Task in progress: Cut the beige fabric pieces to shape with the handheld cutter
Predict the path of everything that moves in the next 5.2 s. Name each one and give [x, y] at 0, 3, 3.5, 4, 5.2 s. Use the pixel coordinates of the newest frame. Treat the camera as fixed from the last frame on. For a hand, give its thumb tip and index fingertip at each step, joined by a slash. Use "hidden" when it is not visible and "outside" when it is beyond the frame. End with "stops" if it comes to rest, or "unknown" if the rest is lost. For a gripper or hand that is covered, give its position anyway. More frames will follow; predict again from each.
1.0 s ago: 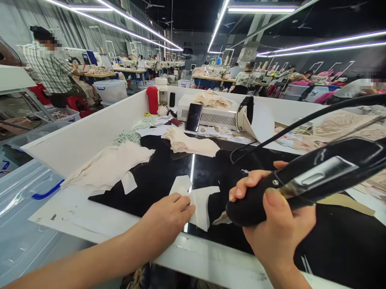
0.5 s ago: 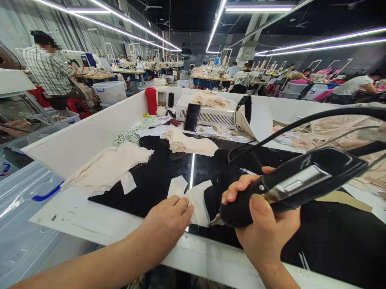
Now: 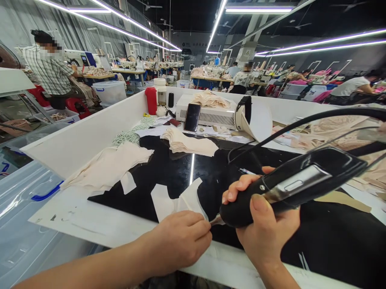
black handheld electric cutter: [293, 185] hidden hidden [243, 172] [270, 165]

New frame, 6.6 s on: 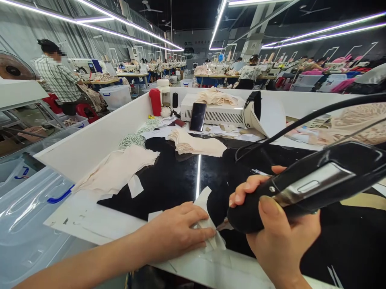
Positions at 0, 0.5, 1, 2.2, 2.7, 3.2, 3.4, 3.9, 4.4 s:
black handheld electric cutter: [305, 183] [295, 175] [297, 176] [295, 175] [286, 167] [277, 162] [273, 161] [271, 156] [373, 156]
beige fabric piece: [199, 223] [201, 224] [206, 233] [199, 250] [200, 249] [200, 248] [200, 248] [195, 247] [191, 248]
left hand: [208, 241]/[215, 233] [208, 244]/[214, 234] [219, 270]/[220, 237] [205, 244]/[211, 229] [205, 245]/[211, 228] [206, 246]/[213, 228] [206, 246]/[213, 227] [200, 237]/[209, 223] [214, 226]/[214, 224]
right hand: [257, 189]/[276, 171] [246, 178]/[268, 164] [245, 180]/[267, 165] [247, 177]/[272, 163] [239, 171]/[263, 159] [233, 166]/[257, 156] [231, 164]/[254, 156] [236, 162]/[254, 160] [257, 191]/[259, 175]

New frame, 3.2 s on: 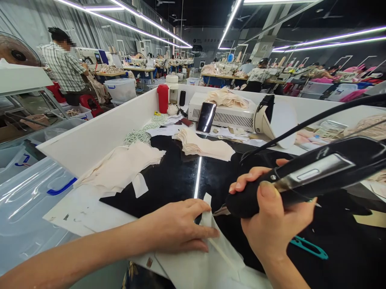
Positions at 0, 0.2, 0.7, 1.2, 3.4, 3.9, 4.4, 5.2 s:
black handheld electric cutter: [305, 175] [299, 172] [300, 168] outside stops
beige fabric piece: [204, 255] [204, 255] [199, 254] [195, 254] [193, 274] stops
teal thread snips: [306, 246] [306, 246] [306, 246] hidden hidden hidden outside outside
left hand: [211, 253]/[218, 234] [211, 254]/[218, 234] [205, 244]/[214, 229] [220, 233]/[219, 230] [229, 276]/[216, 260] [221, 273]/[214, 261] [224, 276]/[211, 260] [222, 274]/[213, 262]
right hand: [253, 174]/[280, 165] [250, 172]/[276, 165] [257, 171]/[275, 170] [271, 202]/[272, 184] unknown

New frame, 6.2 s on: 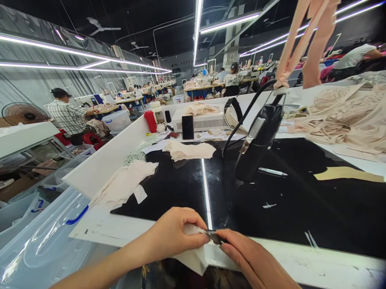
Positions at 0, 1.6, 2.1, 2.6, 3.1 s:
beige fabric piece: [192, 252] [193, 253] [197, 257] [193, 227] [178, 199]
teal thread snips: [217, 238] [224, 230] [247, 204] [263, 206] [263, 206]
left hand: [207, 241]/[207, 241] [206, 245]/[206, 245] [209, 261]/[209, 259] [203, 237]/[194, 229] [172, 184]/[166, 181]
right hand: [223, 239]/[210, 243] [231, 235]/[219, 227] [254, 213]/[251, 199] unknown

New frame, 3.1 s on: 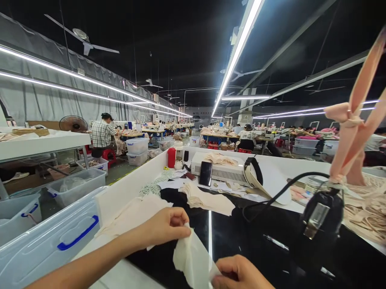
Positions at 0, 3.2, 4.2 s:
beige fabric piece: [193, 258] [185, 261] [211, 246]
left hand: [193, 235]/[184, 229] [191, 235]/[181, 240] [188, 238]/[187, 242]
right hand: [207, 274]/[220, 286] [199, 273]/outside [232, 240]/[230, 242]

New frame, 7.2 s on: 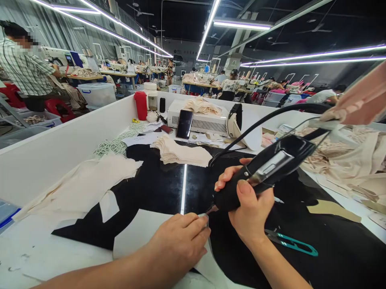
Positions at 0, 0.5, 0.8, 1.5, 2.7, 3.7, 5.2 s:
black handheld electric cutter: [265, 171] [266, 170] [265, 170] [266, 171] [261, 172] [318, 210] [327, 212]
beige fabric piece: [162, 235] [161, 235] [160, 234] [161, 235] [159, 235] [157, 220] [155, 218]
left hand: [211, 245]/[210, 231] [209, 245]/[208, 231] [208, 246]/[207, 231] [208, 244]/[207, 230] [205, 243]/[206, 229] [213, 239]/[209, 245] [212, 237]/[206, 244]
right hand: [235, 176]/[241, 164] [236, 176]/[242, 164] [238, 175]/[242, 164] [233, 174]/[240, 165] [229, 176]/[238, 165] [277, 224]/[276, 197] [280, 219]/[283, 195]

